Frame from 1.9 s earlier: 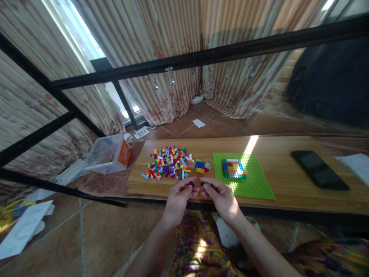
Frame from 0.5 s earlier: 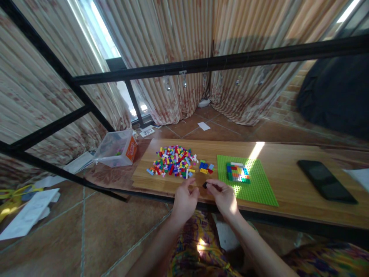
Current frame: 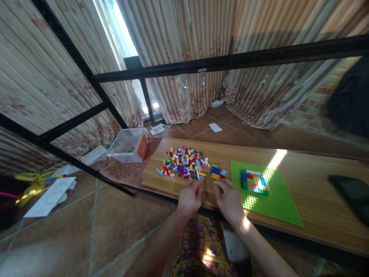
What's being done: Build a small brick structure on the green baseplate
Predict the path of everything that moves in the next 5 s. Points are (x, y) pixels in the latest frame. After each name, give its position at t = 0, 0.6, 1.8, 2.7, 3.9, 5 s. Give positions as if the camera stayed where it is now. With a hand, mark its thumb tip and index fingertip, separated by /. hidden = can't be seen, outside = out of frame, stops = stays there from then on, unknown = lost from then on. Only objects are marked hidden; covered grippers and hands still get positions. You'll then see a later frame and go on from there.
purple brick: hidden (184, 169) hidden (216, 182) stops
left hand: (199, 191)/(203, 182) (184, 174)/(185, 170) (216, 185)/(217, 183) (184, 153)/(187, 151) (187, 189)/(188, 188) (174, 149)/(173, 155)
right hand: (217, 186)/(212, 184) (202, 188)/(196, 186) (222, 200)/(217, 198) (217, 201)/(213, 196) (196, 184)/(193, 185) (205, 180)/(199, 178)

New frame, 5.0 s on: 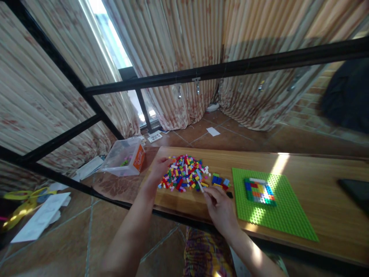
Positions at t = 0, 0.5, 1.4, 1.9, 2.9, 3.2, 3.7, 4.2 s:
left hand: (172, 160)/(172, 165) (201, 202)/(208, 206) (166, 161)/(164, 155) (167, 166)/(174, 159) (169, 166)/(172, 163) (170, 159)/(171, 159) (174, 159)/(178, 158) (177, 157)/(178, 156)
right hand: (207, 193)/(201, 191) (206, 211)/(197, 208) (217, 182)/(212, 181) (218, 185)/(213, 184) (218, 191)/(212, 190) (220, 193)/(215, 192) (223, 195)/(218, 194) (225, 198)/(219, 196)

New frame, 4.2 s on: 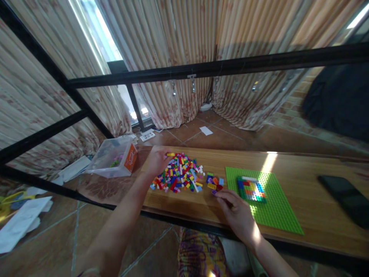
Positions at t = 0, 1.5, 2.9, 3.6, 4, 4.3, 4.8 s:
red brick: hidden (158, 162) (217, 208) (220, 212) stops
left hand: (171, 157)/(172, 156) (156, 166)/(160, 162) (194, 194)/(193, 188) (170, 175)/(169, 168) (150, 188)/(146, 179) (163, 177)/(162, 174) (167, 176)/(169, 178)
right hand: (219, 198)/(214, 196) (223, 212)/(218, 211) (226, 208)/(220, 203) (223, 212)/(220, 207) (220, 213)/(218, 208) (219, 213)/(217, 208) (222, 207)/(214, 203)

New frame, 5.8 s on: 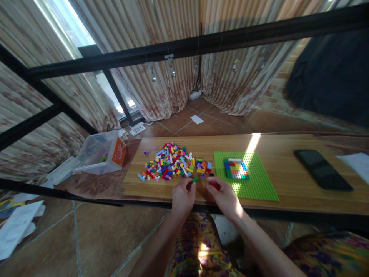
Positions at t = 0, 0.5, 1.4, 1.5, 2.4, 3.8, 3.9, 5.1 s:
red brick: (215, 185) (211, 178) (206, 176) (206, 176) (206, 175) hidden hidden hidden
left hand: (195, 184)/(195, 183) (197, 184)/(195, 175) (158, 176)/(140, 171) (160, 173)/(145, 168) (176, 168)/(172, 158) (207, 182)/(205, 187) (204, 183)/(203, 191) (162, 164)/(163, 163)
right hand: (207, 184)/(206, 181) (209, 178)/(206, 167) (205, 179)/(205, 171) (204, 179)/(204, 172) (210, 185)/(208, 180) (205, 177)/(202, 174) (204, 179)/(200, 175) (180, 153)/(177, 152)

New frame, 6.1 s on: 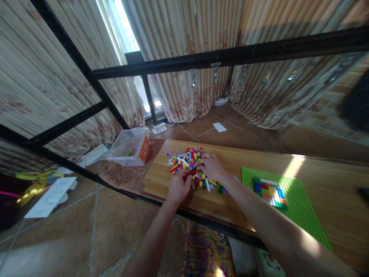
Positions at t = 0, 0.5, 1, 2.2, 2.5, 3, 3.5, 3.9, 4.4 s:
left hand: (191, 177)/(190, 173) (191, 185)/(193, 174) (196, 180)/(194, 174) (188, 165)/(189, 168) (186, 164)/(187, 162) (187, 171)/(189, 170) (193, 165)/(193, 167) (192, 167)/(194, 169) (193, 169)/(196, 174)
right hand: (200, 166)/(198, 168) (199, 171)/(198, 170) (199, 171)/(195, 170) (199, 164)/(197, 164) (205, 159)/(201, 159) (201, 160)/(201, 158) (193, 169)/(191, 161) (195, 165)/(192, 168) (198, 167)/(195, 172)

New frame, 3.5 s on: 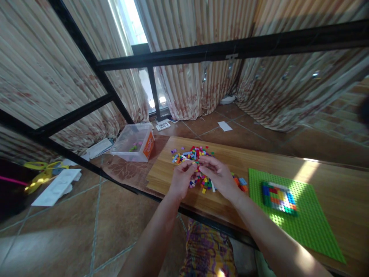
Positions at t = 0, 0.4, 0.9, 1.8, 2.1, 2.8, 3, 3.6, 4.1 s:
left hand: (200, 164)/(199, 165) (198, 166)/(199, 168) (199, 168)/(202, 173) (191, 160)/(195, 159) (191, 160)/(193, 160) (203, 167)/(202, 171) (204, 168)/(202, 170) (205, 174)/(203, 176) (194, 160)/(195, 161)
right hand: (200, 168)/(197, 160) (201, 164)/(197, 167) (205, 166)/(200, 171) (206, 155)/(203, 151) (205, 154)/(203, 152) (205, 167)/(200, 165) (202, 167)/(199, 167) (205, 171)/(202, 174) (208, 164)/(206, 164)

